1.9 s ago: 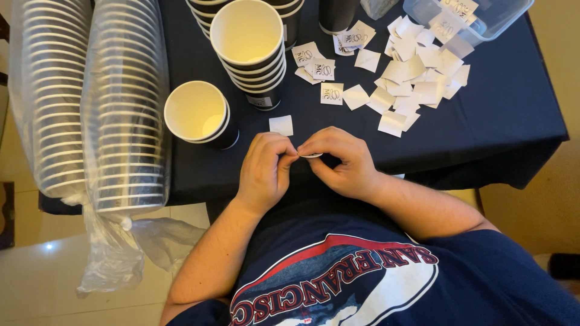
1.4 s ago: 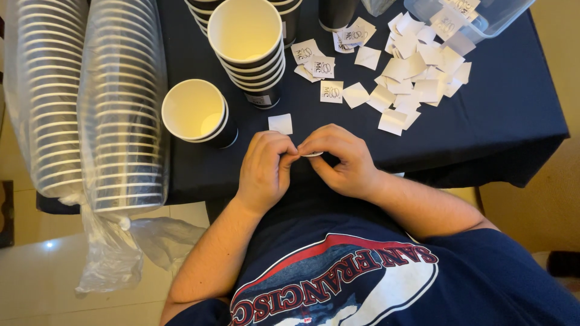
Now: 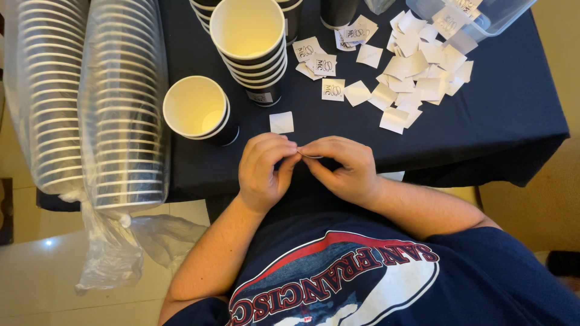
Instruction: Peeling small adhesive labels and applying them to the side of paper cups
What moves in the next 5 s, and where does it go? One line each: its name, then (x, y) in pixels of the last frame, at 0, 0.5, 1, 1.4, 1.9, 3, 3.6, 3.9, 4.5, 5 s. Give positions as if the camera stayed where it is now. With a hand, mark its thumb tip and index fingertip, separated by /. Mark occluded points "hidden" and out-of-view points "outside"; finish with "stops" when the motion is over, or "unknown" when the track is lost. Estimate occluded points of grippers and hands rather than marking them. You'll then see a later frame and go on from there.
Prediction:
white MC logo sticker: (309, 155) (309, 155) (310, 155) (306, 156) (304, 162) (300, 161) (299, 144) (300, 142) (293, 147) (301, 144)
left hand: (303, 151)/(295, 148) (302, 148)/(298, 149) (303, 150)/(296, 148) (298, 150)/(291, 149) (296, 155)/(290, 154) (293, 151)/(287, 145) (288, 143)/(283, 143) (285, 144)/(280, 144) (283, 145)/(278, 147) (290, 135)/(287, 135)
right hand: (305, 155)/(302, 152) (303, 153)/(305, 154) (311, 147)/(308, 155) (302, 161)/(304, 156) (303, 151)/(294, 152) (310, 148)/(307, 136) (388, 226)/(414, 228) (367, 203)/(387, 195) (299, 156)/(293, 130) (304, 147)/(298, 138)

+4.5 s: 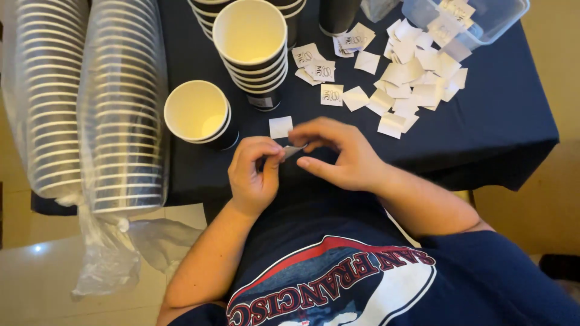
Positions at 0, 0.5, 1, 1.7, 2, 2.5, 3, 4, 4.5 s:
white MC logo sticker: (292, 151) (300, 148) (302, 148) (304, 151) (302, 149) (305, 153) (301, 154) (303, 171) (305, 170)
left hand: (283, 149)/(277, 151) (289, 139)/(286, 139) (292, 141)/(289, 144) (293, 148)/(289, 146) (294, 145)/(291, 146) (299, 148)/(293, 151) (294, 147)/(291, 152) (302, 158)/(297, 159) (302, 164)/(296, 164)
right hand: (298, 160)/(292, 134) (303, 151)/(297, 142) (306, 151)/(298, 143) (307, 153)/(299, 148) (309, 150)/(300, 143) (309, 151)/(299, 151) (309, 152)/(299, 150) (300, 159)/(300, 159) (303, 163)/(304, 166)

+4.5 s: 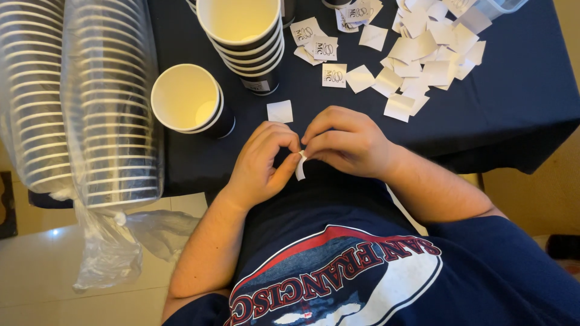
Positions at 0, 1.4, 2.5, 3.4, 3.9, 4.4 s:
white MC logo sticker: (305, 158) (352, 97) (357, 105) (301, 155) (291, 155) (291, 154)
black paper cup: hidden (209, 119) (266, 154) stops
black paper cup: (187, 98) (188, 96) (249, 117) stops
white square backing paper: (301, 168) (285, 119) stops
left hand: (302, 152)/(295, 152) (233, 121)/(161, 106) (238, 155)/(253, 116) (226, 144)/(272, 122) (230, 138)/(275, 120) (231, 144)/(270, 112)
right hand: (303, 152)/(304, 154) (355, 95)/(362, 76) (361, 106)/(365, 72) (300, 157)/(322, 123) (290, 154)/(316, 125) (291, 153)/(319, 124)

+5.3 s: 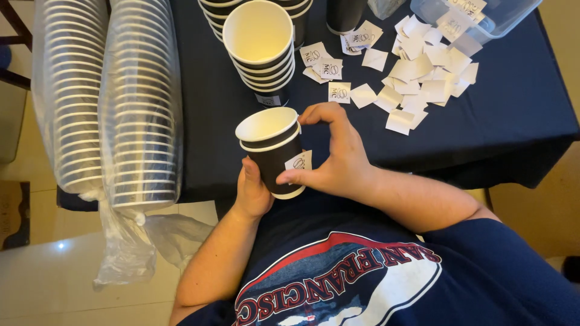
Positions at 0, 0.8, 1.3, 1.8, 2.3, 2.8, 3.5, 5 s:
white MC logo sticker: (298, 164) (285, 169) (278, 165) (286, 168) (286, 168) (274, 159) (290, 165) (296, 158)
black paper cup: (276, 166) (271, 165) (266, 163) (273, 165) (273, 166) (266, 156) (273, 165) (274, 160)
black paper cup: (268, 129) (263, 125) (257, 123) (265, 126) (267, 126) (259, 116) (259, 127) (263, 122)
left hand: (244, 153)/(282, 129) (236, 144)/(280, 126) (229, 144)/(280, 128) (240, 150)/(283, 139) (240, 147)/(283, 135) (228, 141)/(282, 130) (235, 159)/(270, 127) (245, 150)/(268, 116)
right hand: (280, 178)/(314, 122) (295, 148)/(314, 135) (286, 168)/(316, 155) (279, 156)/(310, 145) (286, 166)/(309, 146) (283, 162)/(303, 136) (295, 147)/(298, 142) (305, 154)/(305, 155)

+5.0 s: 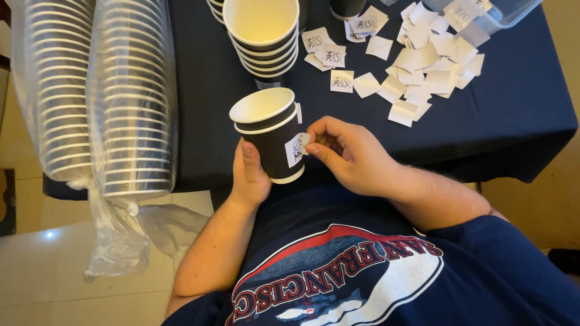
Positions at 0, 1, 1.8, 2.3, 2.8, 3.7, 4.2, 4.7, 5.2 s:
white MC logo sticker: (297, 149) (297, 156) (300, 163) (302, 171) (299, 169) (323, 200) (315, 228) hidden hidden
black paper cup: (275, 150) (278, 156) (282, 162) (287, 169) (284, 167) (315, 191) (323, 197) outside (260, 7)
black paper cup: (264, 110) (267, 112) (267, 120) (273, 126) (273, 124) (323, 148) (395, 105) (358, 112) (355, 112)
left hand: (245, 139)/(269, 104) (242, 136)/(282, 116) (247, 149)/(295, 129) (245, 150)/(287, 123) (244, 145)/(287, 118) (290, 158)/(324, 164) (313, 206)/(330, 176) (285, 8)/outside (291, 38)/outside
right hand: (307, 145)/(306, 145) (306, 157)/(312, 127) (309, 178)/(321, 133) (318, 136)/(326, 130) (318, 136)/(319, 140) (361, 176)/(296, 112) (456, 96)/(386, 60) (378, 118)/(368, 72) (359, 124)/(366, 74)

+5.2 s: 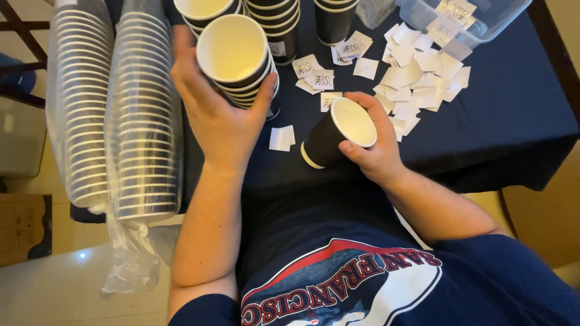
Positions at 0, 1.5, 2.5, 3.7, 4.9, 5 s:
black paper cup: (235, 56) (166, 71) (162, 79) stops
black paper cup: (340, 132) (304, 85) (284, 85) stops
stack of labeled black paper cups: (248, 85) (192, 98) stops
white square backing paper: (280, 139) (280, 139) (312, 132) hidden hidden hidden
white square backing paper: (290, 134) (290, 134) (318, 135) hidden hidden hidden
pile of white backing papers: (417, 77) (417, 77) (417, 77) (410, 76) (404, 90) (404, 89)
left hand: (272, 73)/(187, 41) (253, 116)/(152, 106) (314, 145)/(316, 133) (393, 126)/(398, 57) (379, 126)/(379, 78) (376, 128)/(378, 71)
right hand: (343, 144)/(349, 97) (288, 114)/(300, 45) (351, 41)/(369, 8) (398, 112)/(407, 74) (417, 59)/(412, 56) (423, 75)/(418, 60)

